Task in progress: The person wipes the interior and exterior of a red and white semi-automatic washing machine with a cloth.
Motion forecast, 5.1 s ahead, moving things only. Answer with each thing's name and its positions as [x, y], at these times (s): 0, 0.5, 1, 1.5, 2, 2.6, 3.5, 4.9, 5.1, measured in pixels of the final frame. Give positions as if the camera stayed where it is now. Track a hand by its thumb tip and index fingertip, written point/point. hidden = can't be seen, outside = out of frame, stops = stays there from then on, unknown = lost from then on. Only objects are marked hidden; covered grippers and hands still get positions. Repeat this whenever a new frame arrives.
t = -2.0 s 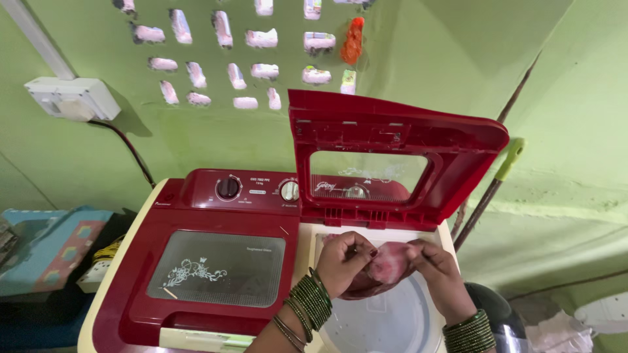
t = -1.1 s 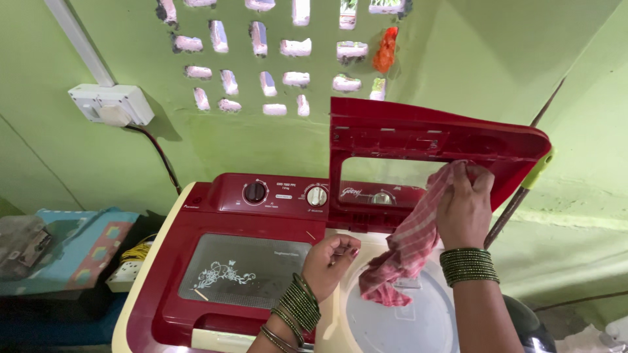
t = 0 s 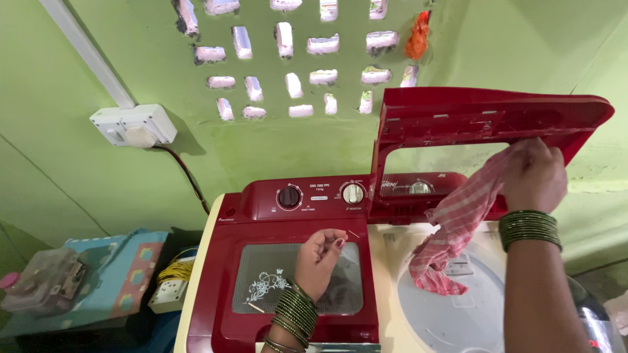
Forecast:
pink checked cloth: [459, 221] [452, 215] [458, 219] [455, 218] [450, 234] [445, 243] [434, 251] [442, 246] [437, 245]
left hand: [340, 242]/[345, 237] [365, 194]/[355, 171] [377, 172]/[360, 151] [374, 173]/[363, 161] stops
right hand: [524, 154]/[523, 151] [502, 147]/[498, 142] [517, 150]/[520, 143] [509, 154]/[511, 145] [497, 179]/[497, 174] [488, 193]/[489, 190] [466, 207]/[464, 206] [483, 209]/[484, 202] [473, 207]/[473, 195]

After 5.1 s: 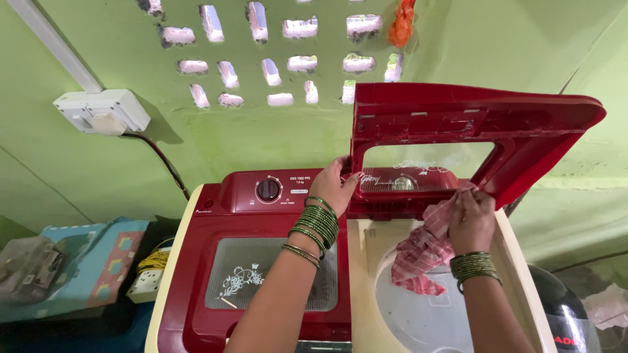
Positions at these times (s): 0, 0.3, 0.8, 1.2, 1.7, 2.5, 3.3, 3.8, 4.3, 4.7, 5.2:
pink checked cloth: [425, 243] [415, 253] [424, 241] [417, 241] [372, 218] [393, 217] [418, 212] [417, 218] [416, 224] [416, 230] [414, 238]
right hand: [463, 204]/[464, 192] [437, 210]/[435, 200] [371, 214]/[364, 201] [362, 199]/[363, 190] [370, 166]/[370, 158] [423, 155]/[423, 150] [482, 150]/[483, 142] [481, 155]/[482, 146] [469, 163]/[483, 144] [465, 177]/[477, 159] [455, 195]/[468, 181]

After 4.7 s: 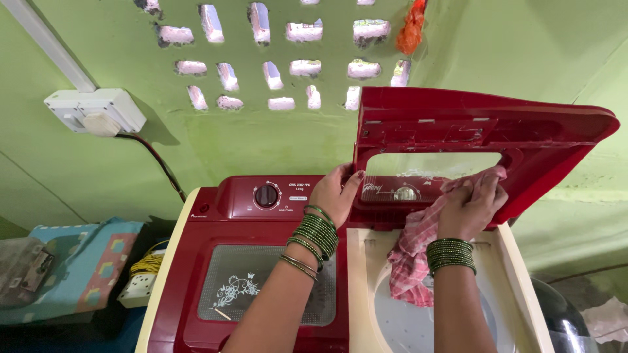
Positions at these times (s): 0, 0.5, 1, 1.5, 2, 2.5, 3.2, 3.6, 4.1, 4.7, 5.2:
pink checked cloth: [417, 240] [415, 248] [413, 254] [405, 257] [426, 242] [412, 241] [416, 234] [417, 239] [420, 247] [408, 271] [421, 262]
right hand: [470, 187]/[483, 170] [458, 205]/[472, 191] [450, 219]/[462, 209] [418, 221]/[422, 207] [482, 180]/[485, 174] [462, 170]/[457, 163] [383, 181]/[377, 163] [378, 193]/[370, 180] [381, 217]/[367, 201] [408, 211]/[395, 207] [455, 212]/[447, 203]

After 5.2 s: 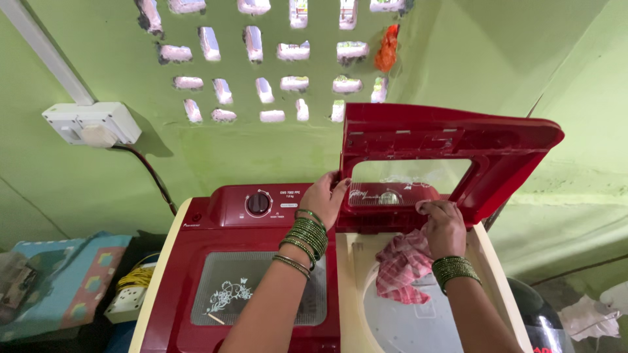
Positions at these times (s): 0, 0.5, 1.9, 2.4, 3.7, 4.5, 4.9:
pink checked cloth: [404, 263] [398, 250] [406, 248] [388, 266] [397, 266] [419, 240] [394, 253]
right hand: [434, 215]/[426, 207] [442, 180]/[452, 170] [459, 184]/[457, 172] [416, 194]/[422, 187] [419, 207]/[415, 204] [480, 173]/[487, 160] [440, 174]/[445, 152]

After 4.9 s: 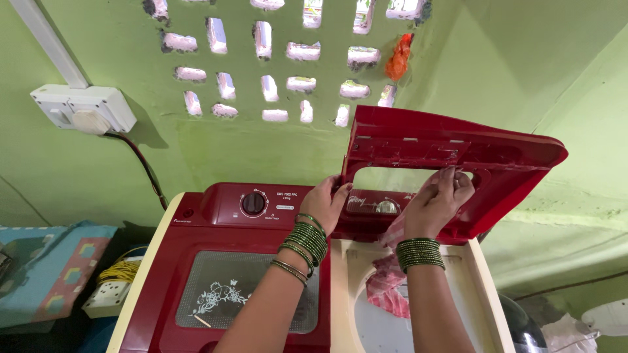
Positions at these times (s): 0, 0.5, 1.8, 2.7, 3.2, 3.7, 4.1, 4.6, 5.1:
pink checked cloth: [391, 260] [382, 278] [391, 245] [355, 268] [357, 279] [340, 280] [337, 280] [334, 281] [359, 279]
left hand: [349, 183]/[341, 178] [350, 182]/[341, 178] [351, 183]/[341, 176] [330, 237]/[336, 230] [326, 290]/[331, 284] [307, 274]/[306, 275] [300, 269]/[305, 268] [298, 270]/[302, 259] [329, 284]/[331, 271]
right hand: [441, 183]/[447, 162] [407, 192]/[417, 166] [423, 194]/[420, 172] [365, 248]/[354, 251] [341, 277]/[335, 275] [335, 259]/[335, 263] [330, 243]/[334, 247] [320, 245]/[325, 245] [374, 269]/[376, 270]

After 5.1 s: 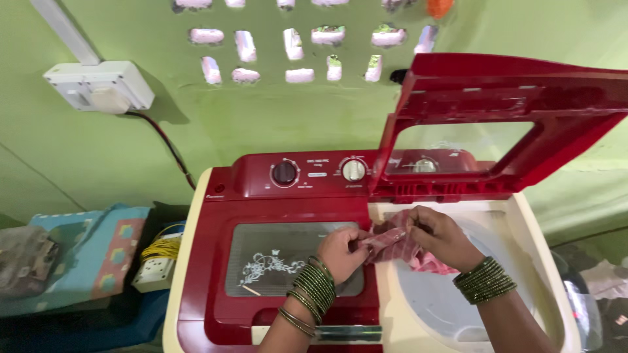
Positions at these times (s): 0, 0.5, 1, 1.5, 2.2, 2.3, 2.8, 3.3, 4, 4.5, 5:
pink checked cloth: [397, 243] [419, 247] [420, 248] [428, 248] [422, 249] [422, 250] [423, 250] [421, 248] [413, 246] [416, 245] [418, 244]
left hand: [366, 250]/[368, 237] [401, 232]/[407, 224] [415, 224]/[414, 230] [421, 229]/[411, 230] [416, 225]/[410, 222] [418, 226]/[410, 224] [421, 233]/[409, 230] [412, 223]/[417, 224] [406, 221]/[407, 216] [403, 219]/[405, 212] [404, 221]/[408, 204]
right hand: [413, 232]/[415, 233] [454, 233]/[454, 232] [423, 228]/[423, 221] [437, 215]/[422, 210] [431, 223]/[416, 220] [431, 222]/[415, 221] [420, 229]/[416, 227] [430, 220]/[418, 216] [410, 242]/[423, 232] [428, 227]/[424, 225] [432, 230]/[427, 227]

